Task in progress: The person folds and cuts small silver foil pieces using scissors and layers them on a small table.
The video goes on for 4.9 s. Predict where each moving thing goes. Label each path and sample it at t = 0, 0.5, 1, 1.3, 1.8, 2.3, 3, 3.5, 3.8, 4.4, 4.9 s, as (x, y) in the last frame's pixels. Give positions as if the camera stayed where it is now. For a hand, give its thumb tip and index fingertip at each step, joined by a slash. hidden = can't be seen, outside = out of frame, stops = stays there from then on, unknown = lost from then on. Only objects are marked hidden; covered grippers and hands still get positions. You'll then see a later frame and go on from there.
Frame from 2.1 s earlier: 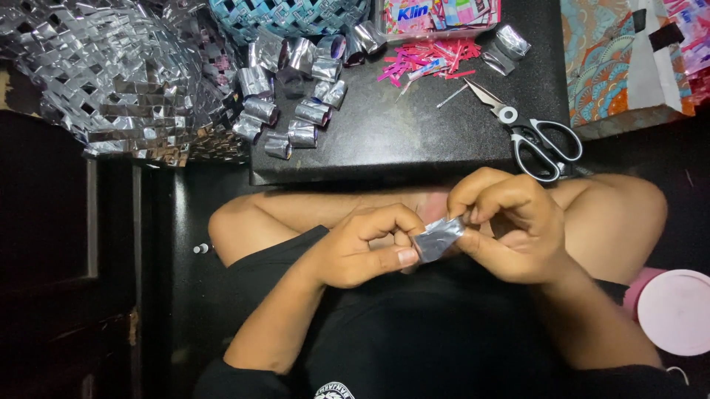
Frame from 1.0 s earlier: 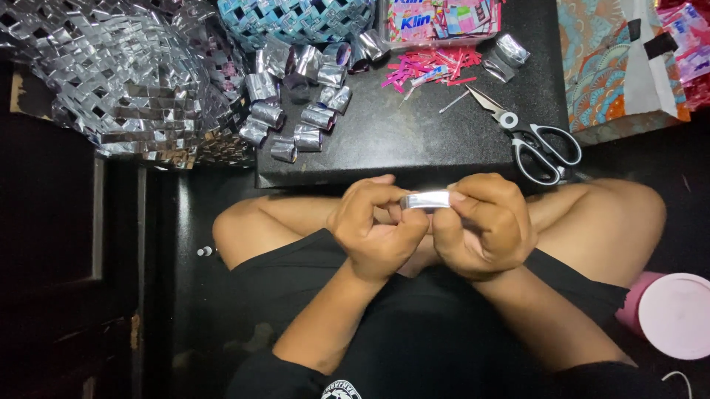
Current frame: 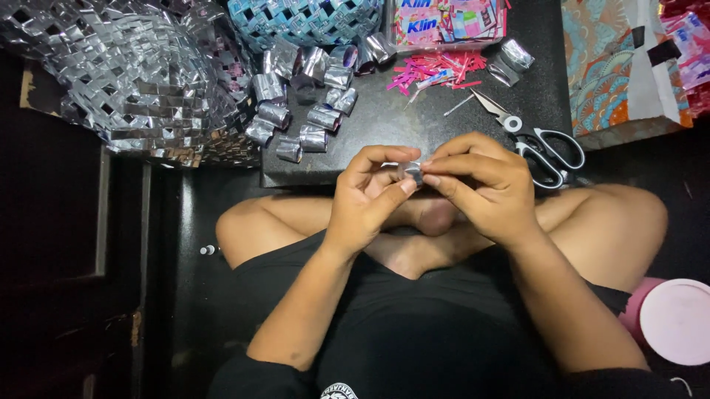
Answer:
folded silver foil piece: (410, 173) (421, 183) (420, 195) (426, 203) (423, 228) (426, 201) (437, 204) (434, 206) (435, 216) (436, 224) (441, 195)
left hand: (415, 184)/(405, 156) (422, 191)/(422, 172) (427, 214)/(419, 194) (425, 210)/(412, 202) (411, 233)/(398, 232) (430, 216)/(432, 186) (428, 213)/(430, 209) (422, 215)/(425, 212) (423, 226)/(422, 219) (414, 230)/(412, 218) (421, 203)/(422, 190)
right hand: (429, 179)/(428, 172) (432, 188)/(430, 182) (437, 190)/(432, 193) (438, 200)/(435, 200) (433, 231)/(449, 230) (446, 213)/(443, 201) (446, 218)/(444, 211) (444, 213)/(442, 216) (446, 219)/(451, 219) (454, 232)/(466, 226) (452, 207)/(448, 177)

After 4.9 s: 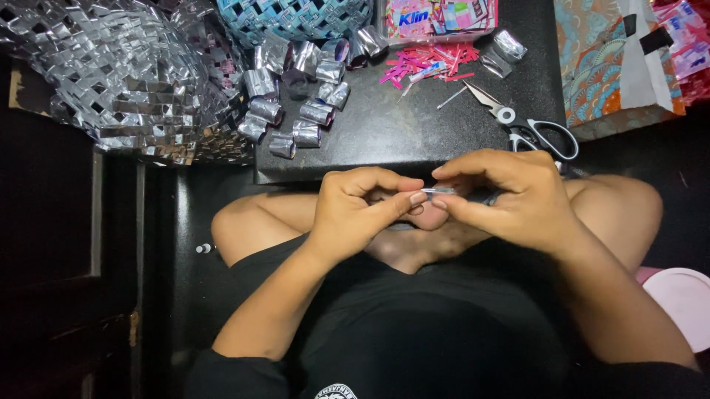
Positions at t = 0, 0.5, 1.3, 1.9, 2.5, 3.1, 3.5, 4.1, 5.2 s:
black and white scissors: (520, 126) (520, 126) (454, 213) (441, 206) (468, 196) (457, 182) (462, 187) (465, 191) (463, 184)
folded silver foil piece: (435, 192) (428, 167) (410, 147) (418, 152) (422, 160) (420, 161) (408, 168) (421, 174) (420, 177)
left hand: (415, 201)/(416, 187) (406, 177)/(405, 166) (395, 151)/(393, 146) (412, 159)/(411, 166) (402, 165)/(411, 181) (398, 163)/(404, 151) (406, 169)/(403, 146) (426, 189)/(420, 170) (410, 181)/(406, 172)
right hand: (446, 204)/(442, 173) (460, 163)/(450, 139) (437, 174)/(436, 119) (429, 167)/(410, 145) (466, 155)/(438, 139) (431, 171)/(434, 163) (430, 178)/(432, 158) (437, 167)/(444, 166) (432, 174)/(432, 176)

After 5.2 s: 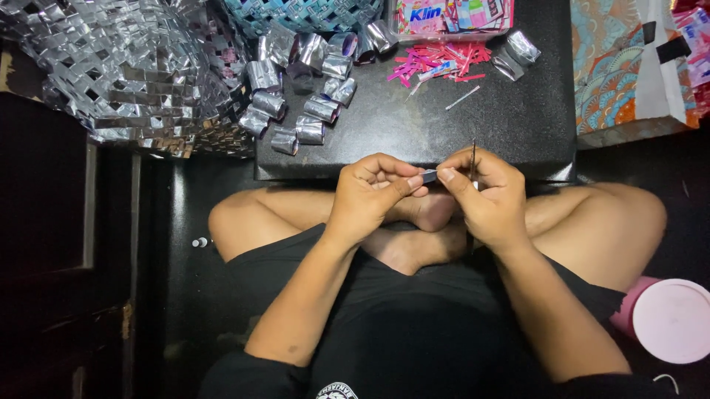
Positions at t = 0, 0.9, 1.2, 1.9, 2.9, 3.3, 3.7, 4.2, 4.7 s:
black and white scissors: (475, 186) (477, 187) (476, 186) (445, 207) (493, 155) (520, 127) (519, 119) stops
folded silver foil piece: (428, 176) (424, 174) (425, 181) (421, 164) (433, 121) (427, 111) (426, 114) (532, 44) (522, 52)
left hand: (418, 181)/(414, 170) (415, 178)/(407, 164) (416, 188)/(414, 178) (415, 167)/(412, 156) (419, 131)/(412, 115) (407, 117)/(406, 112) (399, 117)/(391, 99) (405, 123)/(395, 96) (404, 122)/(398, 101)
right hand: (441, 174)/(441, 176) (436, 179)/(439, 178) (436, 183)/(437, 184) (435, 171)/(413, 155) (467, 112)/(460, 88) (461, 112)/(461, 96) (427, 123)/(442, 118) (537, 61)/(547, 51) (511, 80)/(511, 78)

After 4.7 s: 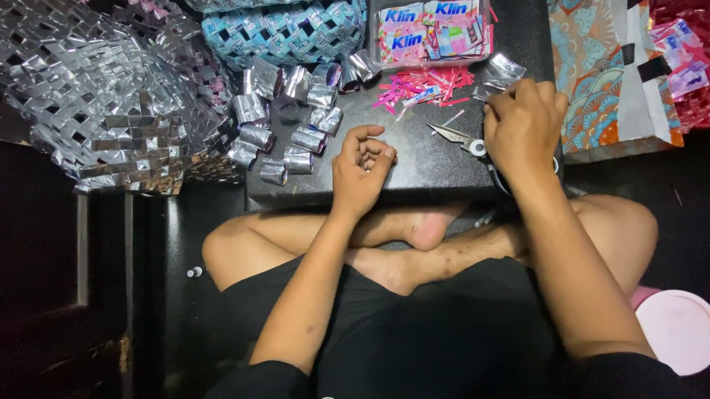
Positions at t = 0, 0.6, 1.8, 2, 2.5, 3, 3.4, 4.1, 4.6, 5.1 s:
black and white scissors: (485, 153) (485, 153) (441, 237) (437, 236) (519, 200) (459, 218) (445, 232) (457, 232) (435, 252) (428, 251)
folded silver foil piece: (486, 93) (475, 128) (421, 173) (416, 181) (377, 182) (408, 200) (400, 194) (418, 201) (426, 193) (411, 208)
left hand: (388, 152)/(380, 132) (412, 157)/(406, 140) (406, 182)/(401, 160) (405, 184)/(397, 173) (370, 195)/(371, 204) (414, 211)/(406, 207) (402, 196)/(399, 188) (427, 216)/(416, 190) (408, 202)/(406, 189) (414, 215)/(388, 199)
right hand: (490, 105)/(491, 103) (469, 136)/(473, 121) (426, 199)/(410, 158) (424, 195)/(403, 167) (532, 151)/(519, 114) (433, 188)/(432, 185) (426, 196)/(426, 190) (437, 191)/(438, 198) (429, 218)/(408, 177) (422, 217)/(395, 195)

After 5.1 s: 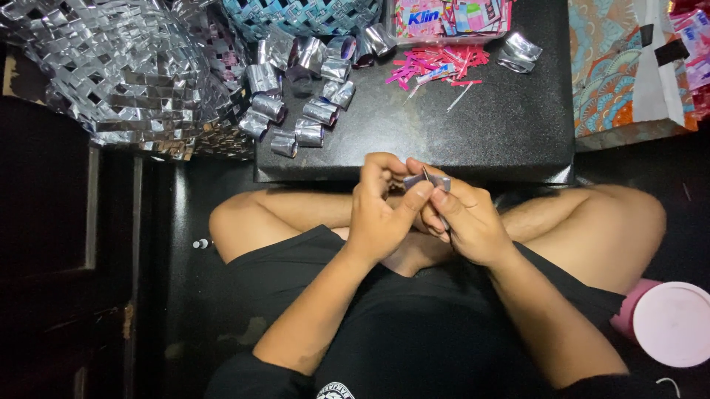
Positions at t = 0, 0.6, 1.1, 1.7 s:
black and white scissors: (444, 219) (557, 185) (472, 193) (462, 227)
folded silver foil piece: (427, 182) (382, 165) (423, 185) (421, 170)
left hand: (430, 188)/(404, 171) (367, 176)/(373, 192) (424, 191)/(415, 200) (406, 177)/(410, 188)
right hand: (437, 190)/(411, 168) (592, 130)/(569, 90) (444, 182)/(438, 179) (458, 189)/(430, 150)

